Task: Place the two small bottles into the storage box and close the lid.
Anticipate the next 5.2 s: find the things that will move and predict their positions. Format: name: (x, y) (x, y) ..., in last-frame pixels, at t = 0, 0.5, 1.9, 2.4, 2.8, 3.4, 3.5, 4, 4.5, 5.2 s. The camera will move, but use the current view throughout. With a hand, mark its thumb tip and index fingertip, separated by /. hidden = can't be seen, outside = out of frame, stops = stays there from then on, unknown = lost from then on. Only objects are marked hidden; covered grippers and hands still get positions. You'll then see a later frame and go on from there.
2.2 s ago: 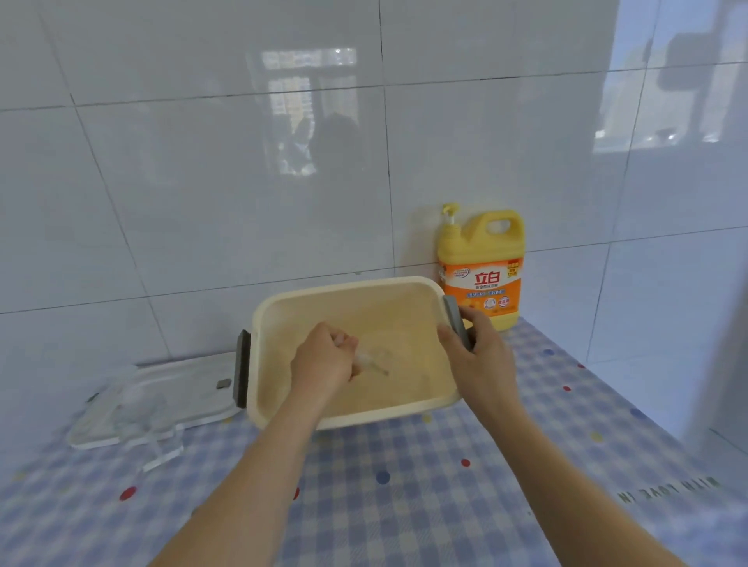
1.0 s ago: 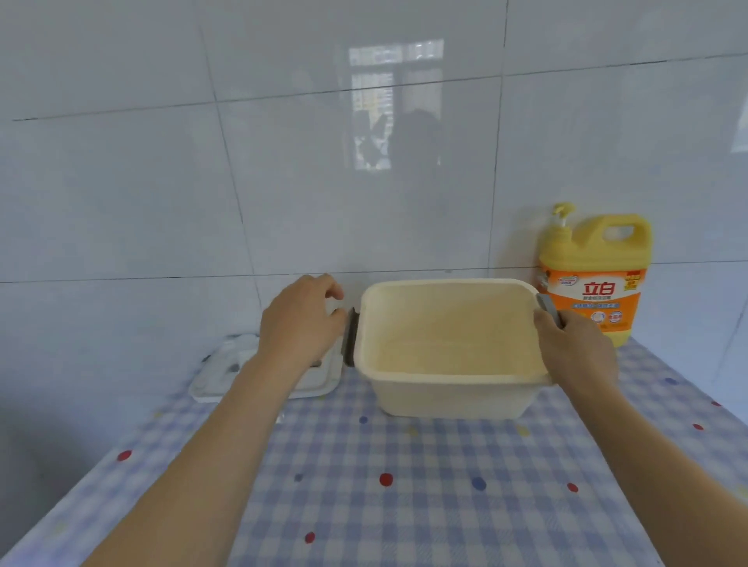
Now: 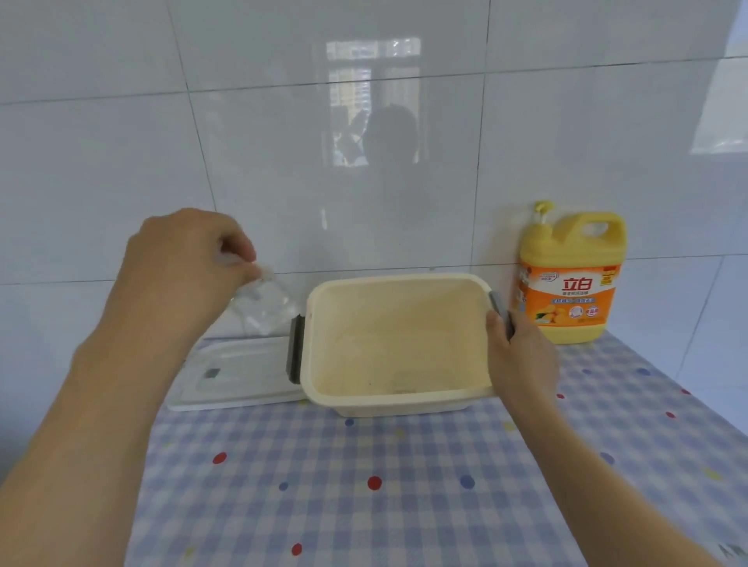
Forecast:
cream plastic storage box: (401, 345) (399, 350) (460, 367) stops
white box lid with grey handle: (237, 372) (237, 372) (237, 372) (237, 372) (237, 372) (237, 372) (237, 372) (236, 369) (238, 347) (225, 296)
small clear bottle: (262, 302) (431, 344) hidden hidden hidden hidden hidden hidden hidden hidden
left hand: (263, 263)/(255, 257) (414, 326)/(410, 325) (405, 310)/(402, 305) (371, 312)/(375, 307) (276, 301)/(278, 286) (249, 365)/(245, 344) (249, 368)/(245, 349) (255, 370)/(250, 354) (212, 370)/(216, 353) (162, 329)/(153, 326)
right hand: (498, 311)/(497, 336) (502, 321)/(504, 341) (539, 313)/(547, 333) (556, 311)/(552, 313) (367, 287)/(351, 273) (288, 382)/(282, 371) (292, 388)/(287, 382) (279, 387)/(280, 378) (283, 348)/(294, 330) (298, 281)/(312, 248)

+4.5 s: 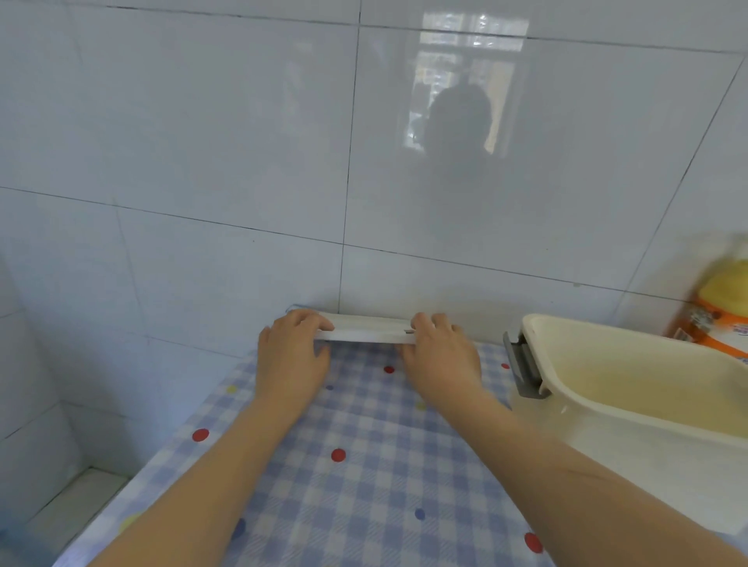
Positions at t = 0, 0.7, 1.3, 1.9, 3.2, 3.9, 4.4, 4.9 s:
white box lid with grey handle: (365, 330) (388, 274) (619, 195) outside (559, 347) (558, 356) (555, 354) (551, 353)
left hand: (324, 346)/(330, 329) (298, 294)/(292, 288) (454, 233)/(439, 211) (613, 264)/(577, 220) (463, 328)/(463, 330) (567, 342)/(531, 286) (617, 378)/(573, 334) (613, 375)/(573, 333)
right hand: (404, 340)/(416, 322) (461, 272)/(484, 235) outside outside (685, 350)/(665, 382) (651, 362)/(644, 369) (670, 382)/(656, 372) (677, 385)/(654, 377)

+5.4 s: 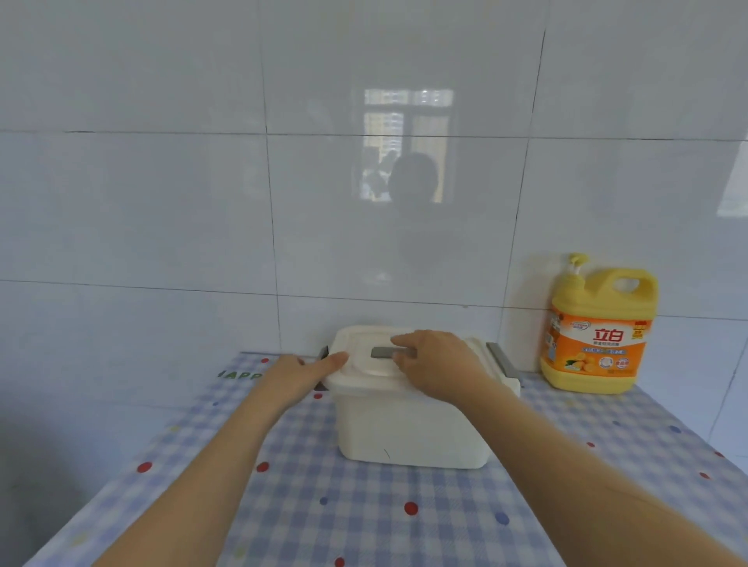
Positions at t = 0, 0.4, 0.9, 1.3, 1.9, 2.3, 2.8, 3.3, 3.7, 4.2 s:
cream plastic storage box: (415, 409) (415, 409) (415, 409) (415, 409) (416, 408) (415, 409) (329, 382) (272, 362) (275, 355) (275, 355)
white box lid with grey handle: (415, 360) (415, 360) (415, 360) (415, 360) (418, 359) (417, 360) (333, 336) (276, 322) stops
left hand: (344, 353)/(326, 375) (342, 356)/(321, 371) (337, 351)/(322, 359) (339, 353)/(348, 343) (373, 353)/(337, 330) (369, 362)/(327, 345) (277, 339)/(250, 319) (225, 324)/(212, 308) (227, 317)/(220, 304) (223, 309)/(218, 307)
right hand: (399, 348)/(390, 340) (399, 353)/(388, 355) (400, 351)/(389, 351) (400, 352)/(387, 350) (503, 352)/(504, 364) (498, 368)/(497, 372) (400, 346)/(404, 351) (329, 332)/(338, 334) (331, 324)/(346, 316) (331, 318)/(346, 318)

